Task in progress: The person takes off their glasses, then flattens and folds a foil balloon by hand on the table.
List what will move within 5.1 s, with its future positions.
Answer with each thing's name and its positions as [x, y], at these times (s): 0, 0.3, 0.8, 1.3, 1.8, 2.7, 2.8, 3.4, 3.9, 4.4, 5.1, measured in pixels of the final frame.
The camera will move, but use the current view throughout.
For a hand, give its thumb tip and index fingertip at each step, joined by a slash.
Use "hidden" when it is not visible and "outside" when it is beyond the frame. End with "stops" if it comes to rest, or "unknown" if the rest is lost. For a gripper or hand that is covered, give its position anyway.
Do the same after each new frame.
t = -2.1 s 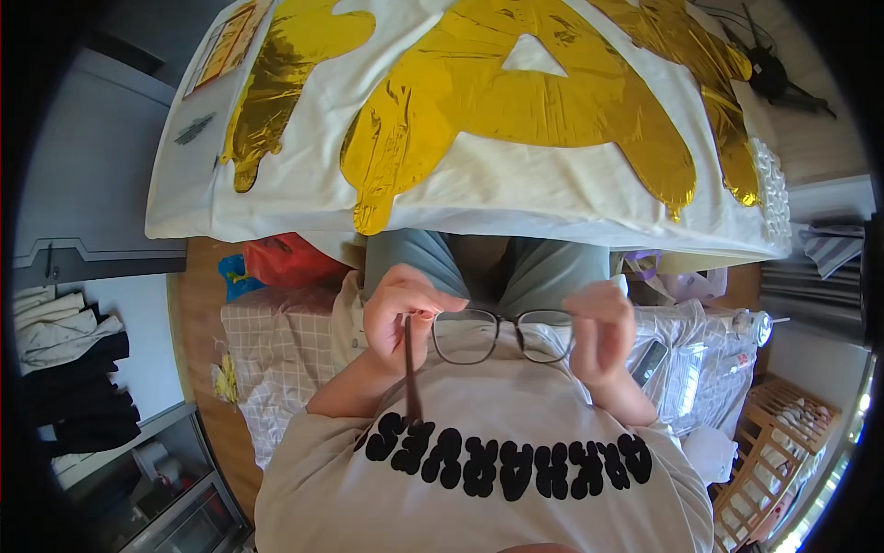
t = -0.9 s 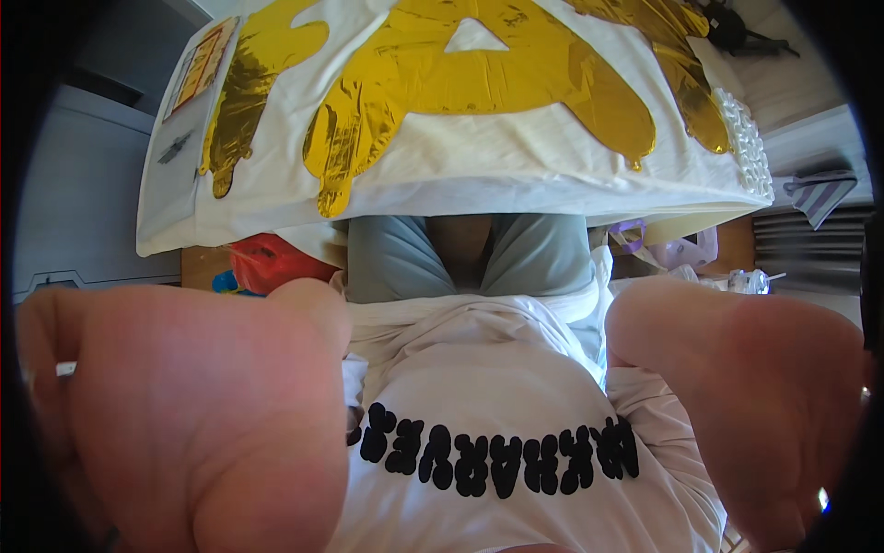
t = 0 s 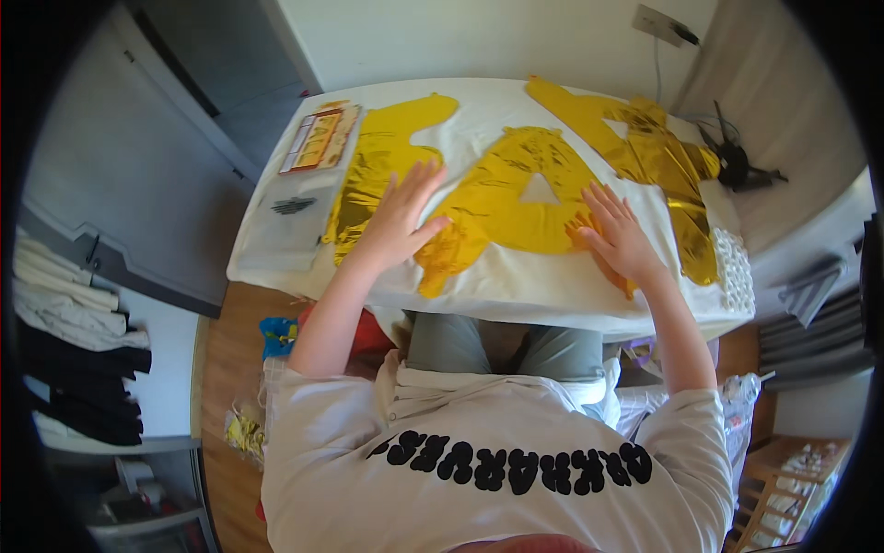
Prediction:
gold foil letter F balloon: [376, 155] [376, 155] [380, 161] [379, 162] [380, 155] [483, 60] [532, 20] [514, 191] [538, 220] [521, 211] [523, 205]
left hand: [447, 221]/[441, 170] [346, 245]/[337, 231] [361, 271]/[344, 249] [373, 266]/[352, 243] [361, 225]/[334, 197] [370, 237]/[346, 209] [376, 233]/[354, 205] [482, 257]/[484, 229] [495, 268]/[494, 233] [487, 255]/[466, 216] [504, 281]/[504, 253]
right hand: [583, 228]/[585, 189] [395, 258]/[384, 241] [364, 248]/[359, 239] [370, 208]/[370, 203] [368, 224]/[355, 193] [556, 33]/[545, 29] [584, 14]/[571, 9] [544, 277]/[546, 262] [541, 270]/[544, 237] [528, 231]/[532, 199] [573, 157]/[563, 150]

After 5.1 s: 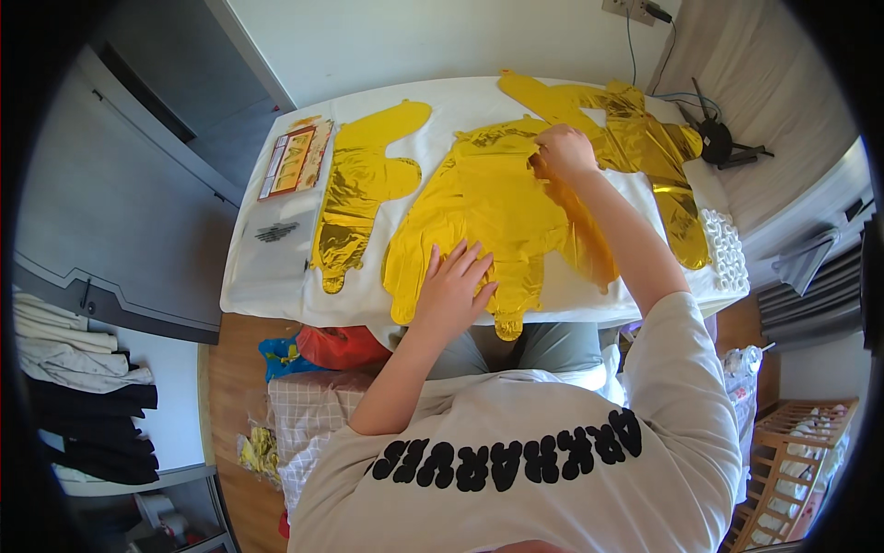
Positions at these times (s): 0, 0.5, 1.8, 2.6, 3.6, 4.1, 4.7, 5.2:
gold foil letter F balloon: [503, 207] [501, 203] [485, 205] stops
left hand: [492, 287]/[489, 258] [493, 284]/[488, 254] [442, 326]/[442, 306] outside unknown
right hand: [549, 149]/[538, 143] [545, 154]/[533, 134] [541, 312]/[534, 290] [630, 305]/[628, 271] unknown

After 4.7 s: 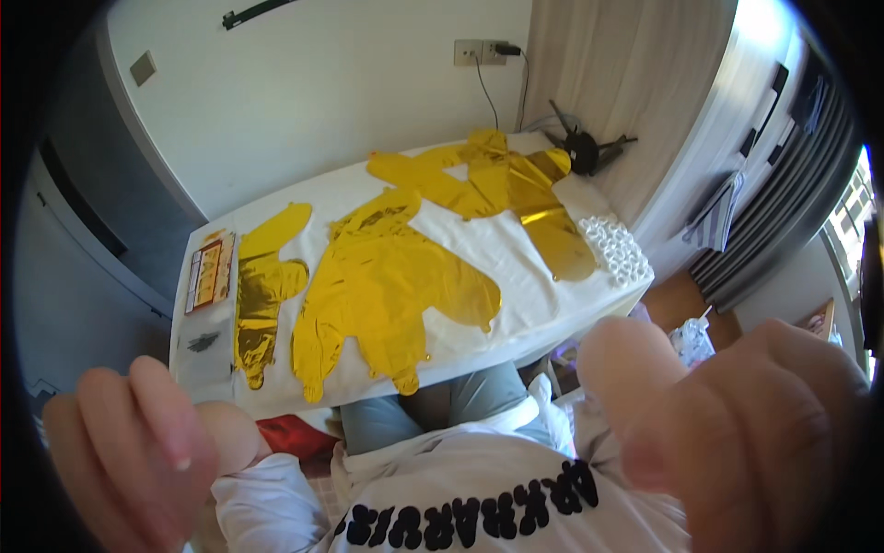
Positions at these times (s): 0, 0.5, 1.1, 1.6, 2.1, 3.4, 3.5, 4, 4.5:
right hand: [719, 484]/[706, 490] [782, 473]/[783, 479] [659, 507]/[638, 529] [575, 401]/[570, 405] [558, 271]/[556, 257] [570, 276]/[564, 252] [573, 274]/[568, 250] [573, 273]/[567, 266] [567, 270]/[566, 264]

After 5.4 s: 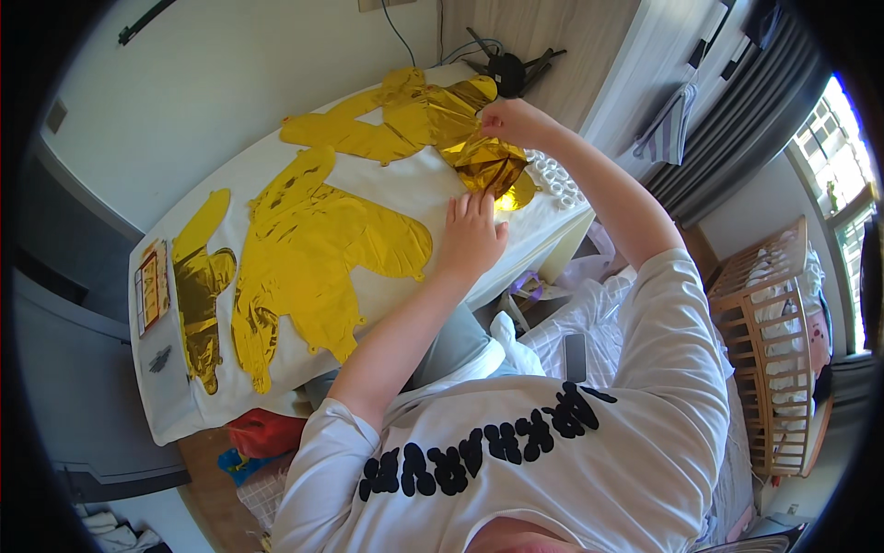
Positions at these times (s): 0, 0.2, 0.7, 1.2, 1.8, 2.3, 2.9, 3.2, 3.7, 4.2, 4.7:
gold foil letter L balloon: [477, 145] [475, 137] [456, 75] [453, 3] [532, 115] [426, 271] [302, 249] [314, 248] stops
left hand: [503, 225]/[488, 190] [502, 226]/[489, 198] [498, 225]/[484, 199] [499, 225]/[486, 199] [426, 144]/[496, 147] [418, 240]/[471, 221] [230, 266]/[275, 218] [196, 266]/[218, 241] [287, 246]/[281, 218] [300, 262]/[286, 229] [305, 269]/[287, 231]
right hand: [479, 131]/[485, 126] [476, 107]/[481, 102] [471, 14]/[474, 0] outside [589, 205]/[578, 187] [531, 231]/[508, 273] [333, 152]/[337, 146] [329, 160]/[341, 146] [351, 232]/[346, 220] [354, 237]/[347, 225] [356, 237]/[348, 225]

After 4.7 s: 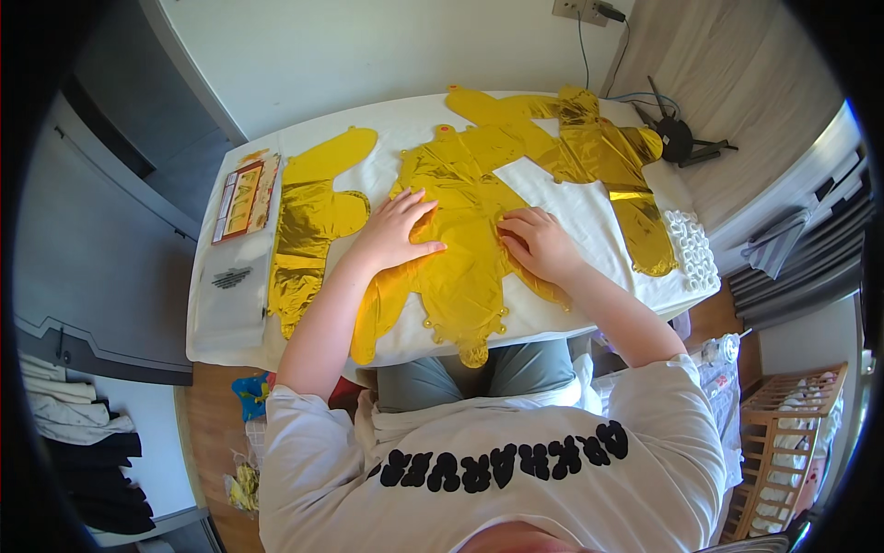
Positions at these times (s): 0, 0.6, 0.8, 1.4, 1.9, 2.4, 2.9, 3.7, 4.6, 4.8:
left hand: [441, 248]/[432, 201] [409, 171]/[406, 155] [440, 213]/[422, 176] [444, 238]/[427, 186] unknown
right hand: [509, 241]/[504, 225] [510, 240]/[505, 226] [510, 237]/[504, 223] [510, 239]/[505, 225] [510, 240]/[505, 226] [514, 140]/[524, 138] [493, 132]/[507, 133] [459, 126]/[454, 118] [446, 151]/[449, 149] [442, 153]/[452, 149]

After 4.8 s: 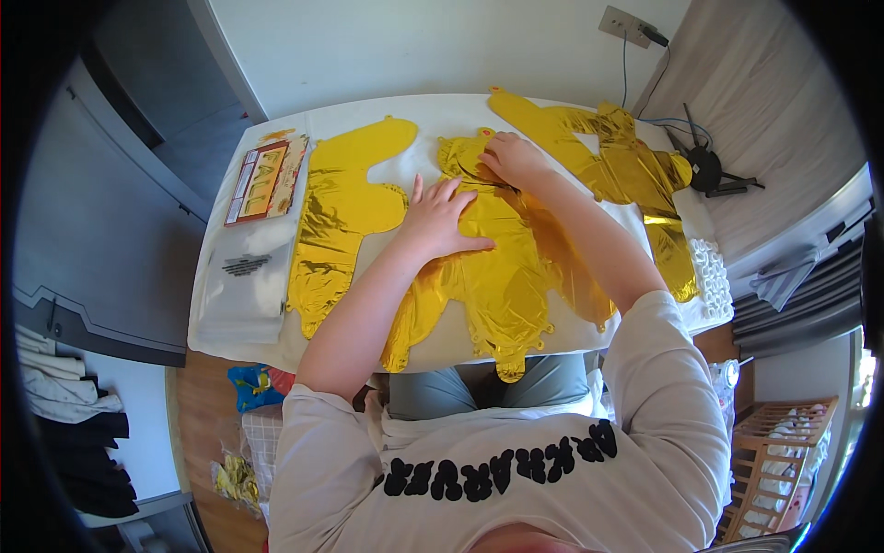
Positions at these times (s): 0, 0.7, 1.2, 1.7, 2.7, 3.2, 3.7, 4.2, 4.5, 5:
gold foil letter A balloon: [564, 256] [564, 256] [564, 256] [565, 261] [509, 282] [509, 281] [510, 285] [510, 293] [510, 291] [502, 287]
left hand: [491, 249]/[471, 192] [490, 250]/[470, 192] [495, 248]/[477, 189] [489, 248]/[469, 191] [482, 244]/[469, 191] [481, 242]/[469, 190] [482, 242]/[471, 191] [479, 241]/[468, 191] [477, 239]/[467, 190] [470, 201]/[458, 170]
right hand: [482, 156]/[491, 153] [479, 162]/[485, 148] [496, 146]/[498, 124] [573, 242]/[591, 236] [512, 249]/[502, 214] [508, 233]/[502, 201] [494, 236]/[487, 206] [484, 242]/[479, 202] [482, 244]/[478, 198] [479, 255]/[475, 199]

